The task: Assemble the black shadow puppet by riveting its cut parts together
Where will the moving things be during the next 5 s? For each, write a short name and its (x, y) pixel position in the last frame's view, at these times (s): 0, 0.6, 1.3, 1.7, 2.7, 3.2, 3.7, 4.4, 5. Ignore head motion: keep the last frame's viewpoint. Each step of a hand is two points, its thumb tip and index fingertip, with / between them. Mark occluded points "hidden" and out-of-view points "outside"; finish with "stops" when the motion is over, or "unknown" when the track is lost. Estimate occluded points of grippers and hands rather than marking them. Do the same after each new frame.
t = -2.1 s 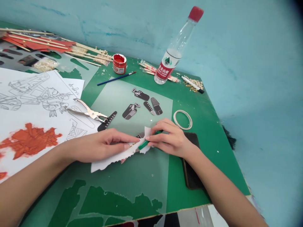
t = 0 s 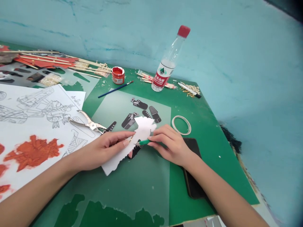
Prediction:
black shadow puppet with white back: (131, 143) (133, 138) (134, 136) (134, 137) (134, 141) (134, 140) (136, 140) (136, 138) (139, 139)
green craft knife: (144, 143) (145, 140) (146, 139) (146, 138) (146, 141) (166, 133) (153, 138) (155, 136) (156, 138)
left hand: (132, 142)/(140, 137) (132, 139)/(138, 132) (133, 137)/(139, 131) (133, 138)/(139, 131) (134, 143)/(142, 136) (133, 140)/(137, 132) (137, 141)/(134, 141) (138, 140)/(133, 138) (141, 147)/(136, 139)
right hand: (151, 143)/(150, 141) (151, 141)/(151, 138) (152, 140)/(152, 138) (152, 139)/(151, 137) (151, 142)/(151, 139) (168, 137)/(162, 132) (158, 138)/(154, 138) (151, 140)/(150, 142) (144, 145)/(144, 145)

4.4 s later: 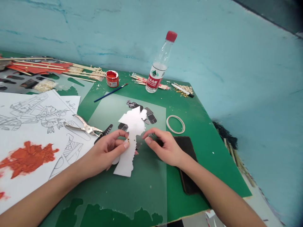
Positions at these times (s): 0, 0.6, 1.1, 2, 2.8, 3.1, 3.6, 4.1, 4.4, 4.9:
black shadow puppet with white back: (131, 139) (134, 139) (137, 158) (124, 143) (124, 149) (125, 146) (122, 142) (123, 141) (122, 145) (123, 145)
green craft knife: (149, 136) (150, 138) (156, 169) (156, 139) (154, 150) (152, 150) (151, 150) (151, 152) stops
left hand: (132, 140)/(129, 139) (136, 147)/(132, 139) (135, 147)/(133, 147) (135, 148)/(133, 148) (133, 149)/(132, 148) (132, 150)/(134, 150) (133, 147)/(134, 152) (134, 145)/(134, 156) (133, 147)/(135, 154) (133, 148)/(134, 155)
right hand: (145, 140)/(145, 142) (139, 145)/(139, 145) (151, 147)/(147, 147) (138, 144)/(136, 144) (139, 149)/(136, 147) (140, 149)/(137, 147) (138, 148)/(136, 146) (138, 146)/(136, 146) (138, 146)/(135, 146) (138, 147)/(137, 148)

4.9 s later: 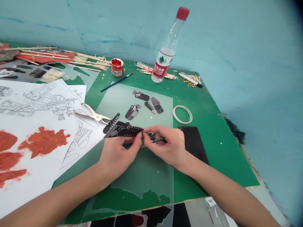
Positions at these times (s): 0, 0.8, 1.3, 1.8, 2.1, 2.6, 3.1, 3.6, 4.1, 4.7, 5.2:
black shadow puppet with white back: (131, 132) (132, 128) (132, 126) (133, 125) (132, 127) (134, 129) (134, 128) (136, 128) (145, 138) (145, 138) (135, 127)
green craft knife: (159, 140) (159, 138) (163, 137) (156, 142) (155, 144) (152, 144) (189, 110) (162, 126) (173, 159) (171, 163) (187, 126)
left hand: (140, 135)/(142, 143) (140, 132)/(137, 141) (140, 131)/(131, 139) (142, 133)/(137, 135) (141, 134)/(139, 144) (142, 136)/(138, 145) (139, 130)/(132, 133) (141, 130)/(132, 133) (140, 127)/(144, 136) (149, 144)/(147, 149) (137, 135)/(132, 140)
right hand: (146, 133)/(145, 135) (148, 134)/(148, 134) (151, 128)/(151, 130) (148, 132)/(146, 132) (147, 133)/(145, 133) (146, 135)/(144, 135) (181, 102)/(174, 106) (144, 134)/(146, 135) (163, 135)/(156, 136) (159, 140)/(151, 138) (172, 118)/(178, 125)

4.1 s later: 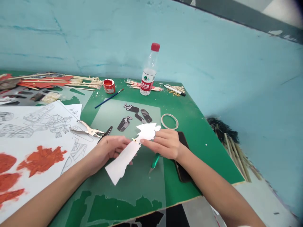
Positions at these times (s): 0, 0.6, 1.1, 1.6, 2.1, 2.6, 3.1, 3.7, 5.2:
black shadow puppet with white back: (133, 146) (134, 147) (124, 138) (118, 142) (121, 149) (128, 144) (137, 151) (134, 152) (111, 117)
green craft knife: (155, 162) (155, 166) (166, 133) (162, 128) (153, 128) (140, 137) (165, 156) (164, 152) (136, 142)
left hand: (127, 138)/(133, 145) (136, 151)/(136, 156) (125, 144)/(121, 149) (127, 147)/(138, 141) (130, 146)/(139, 147) (134, 154)/(137, 159) (112, 148)/(124, 135) (113, 148)/(127, 131) (105, 124)/(106, 120)
right hand: (148, 143)/(141, 144) (146, 147)/(138, 146) (155, 127)/(160, 133) (149, 124)/(146, 126) (140, 126)/(137, 134) (124, 140)/(128, 147) (158, 152)/(147, 158) (152, 148)/(159, 159) (134, 149)/(131, 137)

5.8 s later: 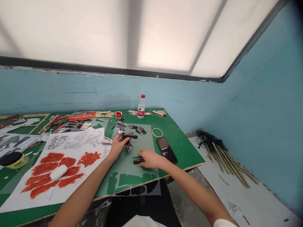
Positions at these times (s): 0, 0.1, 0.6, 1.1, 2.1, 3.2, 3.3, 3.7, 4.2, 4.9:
black shadow puppet with white back: (125, 136) (125, 137) (132, 145) (133, 150) stops
green craft knife: (138, 158) (138, 161) (154, 151) (155, 162) (196, 183) hidden hidden (149, 139) stops
metal hole punch pliers: (107, 141) (107, 141) (107, 141) (107, 141) (107, 141) (107, 141) (108, 141) (119, 135) (145, 142) (135, 133)
long black puppet arm piece: (121, 143) (121, 143) (121, 143) (121, 143) (131, 142) hidden hidden (105, 163) (132, 153) (125, 138)
short black puppet arm piece: (138, 161) (138, 163) (154, 149) stops
left hand: (129, 137)/(126, 134) (130, 138)/(129, 134) (137, 147)/(135, 146) (127, 139)/(124, 136) (132, 146)/(131, 145) unknown
right hand: (140, 165)/(139, 162) (141, 166)/(139, 162) (150, 154)/(148, 152) (154, 164)/(148, 158) (179, 179)/(172, 182) (113, 141)/(109, 141) (113, 140)/(111, 143) (124, 137)/(125, 135) (147, 143)/(146, 147) (138, 129)/(135, 138)

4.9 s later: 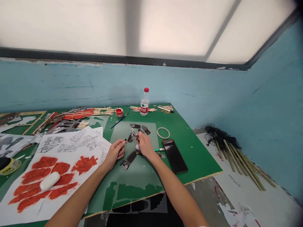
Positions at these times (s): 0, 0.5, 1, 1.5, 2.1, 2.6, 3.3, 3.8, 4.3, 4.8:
metal hole punch pliers: (137, 136) (137, 135) (134, 132) (147, 129) (142, 138) (138, 146) (145, 133) (139, 144) (138, 146) (136, 147)
long black puppet arm piece: (124, 141) (117, 140) (122, 141) (128, 144) (128, 146) (126, 151) stops
left hand: (126, 141)/(126, 144) (122, 139)/(123, 140) (123, 140)/(123, 143) (127, 144)/(127, 146) (129, 146)/(127, 149) (128, 149)/(125, 155) (129, 147)/(127, 152) (130, 148)/(126, 153) stops
right hand: (140, 131)/(137, 141) (132, 135)/(132, 143) (134, 135)/(138, 139) (142, 133)/(143, 135) (136, 141)/(146, 144) (139, 140)/(145, 152) (145, 129)/(145, 140) (140, 138)/(145, 150) (141, 141)/(144, 151) (141, 144)/(145, 151)

